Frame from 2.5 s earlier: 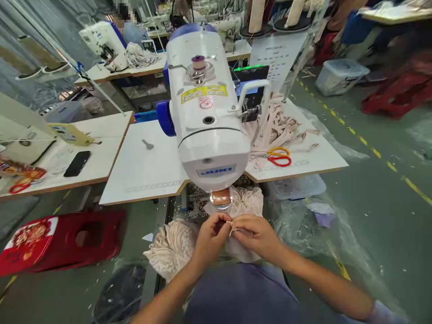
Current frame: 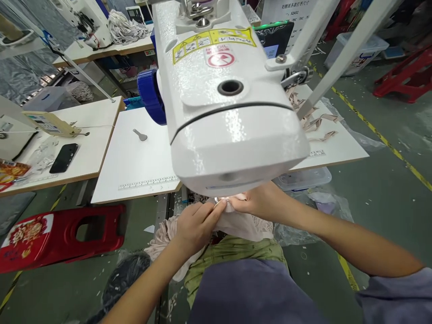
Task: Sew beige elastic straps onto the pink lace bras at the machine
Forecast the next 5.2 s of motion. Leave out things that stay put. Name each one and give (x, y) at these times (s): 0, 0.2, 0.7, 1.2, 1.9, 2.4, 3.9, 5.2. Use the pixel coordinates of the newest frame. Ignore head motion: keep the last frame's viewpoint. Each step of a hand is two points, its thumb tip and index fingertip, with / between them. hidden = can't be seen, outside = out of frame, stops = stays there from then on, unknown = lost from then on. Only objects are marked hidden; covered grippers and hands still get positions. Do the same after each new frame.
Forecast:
pink lace bra: (244, 223) (242, 226) (239, 223) (251, 219) (261, 218) (251, 216) (239, 228) hidden
red and yellow scissors: (294, 147) (294, 147) (294, 147) (294, 147) (294, 147) (294, 147) hidden (342, 149)
beige elastic strap: (228, 203) hidden hidden hidden hidden hidden (216, 222) hidden
left hand: (212, 212)/(223, 203) (215, 211)/(223, 202) (213, 210)/(225, 204) (223, 208)/(229, 197) (225, 211)/(233, 198) (220, 212)/(226, 200) (209, 217)/(214, 217) unknown
right hand: (235, 197)/(250, 202) (232, 199)/(232, 198) (240, 204)/(239, 185) (236, 189)/(224, 182) (238, 186)/(224, 177) (237, 191)/(229, 177) (219, 229)/(216, 227) (342, 138)/(351, 123)

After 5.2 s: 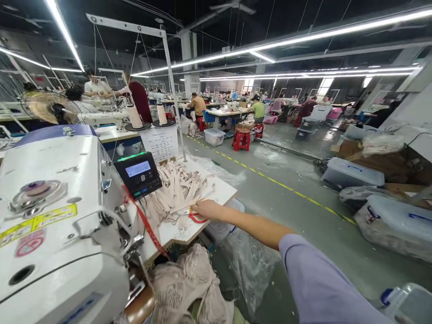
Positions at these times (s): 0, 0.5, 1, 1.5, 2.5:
red and yellow scissors: (194, 214) outside outside outside (172, 231)
right hand: (201, 201)/(202, 191) outside outside outside (179, 234)/(176, 232)

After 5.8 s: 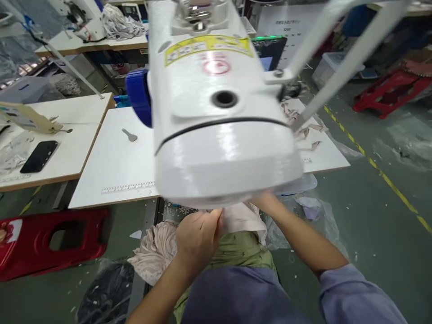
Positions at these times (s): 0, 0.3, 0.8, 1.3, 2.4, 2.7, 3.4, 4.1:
pink lace bra: (243, 220) (251, 217) (244, 235) (244, 245) (238, 265) (242, 248) (265, 263) (233, 267)
beige elastic strap: hidden hidden (239, 199) (263, 267) (210, 243) (202, 232) hidden hidden
beige elastic strap: hidden hidden hidden hidden hidden hidden (261, 139) (256, 214)
left hand: (220, 214)/(219, 210) (227, 218)/(228, 213) (212, 223)/(215, 217) (219, 241)/(222, 242) (225, 268)/(230, 264) (206, 250)/(209, 252) (263, 251)/(248, 256) (228, 234)/(218, 251)
right hand: (224, 179)/(222, 180) (226, 177)/(227, 178) (239, 195)/(234, 200) (235, 271)/(241, 284) (257, 230)/(252, 223) (276, 226)/(271, 222) (260, 133)/(261, 133) (254, 211)/(246, 208)

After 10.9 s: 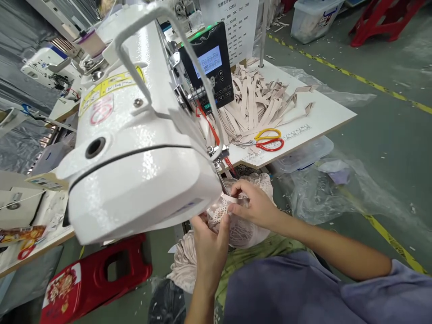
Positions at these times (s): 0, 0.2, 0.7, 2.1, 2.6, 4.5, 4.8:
pink lace bra: (240, 227) (238, 227) (250, 238) (242, 235) (237, 250) (215, 252) (220, 270)
beige elastic strap: (229, 199) (229, 197) (221, 214) hidden (221, 243) (225, 241) (199, 255)
left hand: (222, 213)/(205, 206) (216, 220)/(201, 214) (210, 231)/(207, 224) unknown
right hand: (225, 205)/(233, 198) (225, 205)/(233, 199) (231, 209)/(231, 200) (267, 208)/(270, 202) (222, 241)/(224, 235) (254, 229)/(254, 228) (235, 249)/(229, 248)

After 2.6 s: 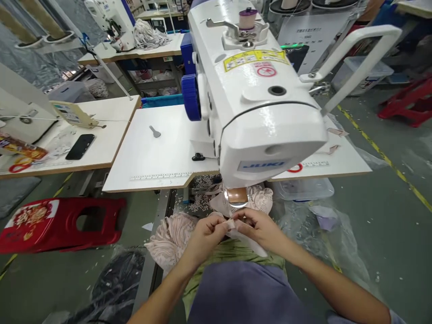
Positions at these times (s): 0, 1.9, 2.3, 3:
pink lace bra: (242, 234) (223, 228) (226, 243) (225, 225)
beige elastic strap: (228, 223) (235, 222) (210, 224) (215, 231)
left hand: (231, 222)/(226, 232) (240, 227)/(234, 234) (233, 222)/(229, 224) (241, 227)/(239, 220)
right hand: (232, 221)/(229, 219) (265, 222)/(262, 222) (246, 230)/(239, 228) (241, 226)/(239, 229)

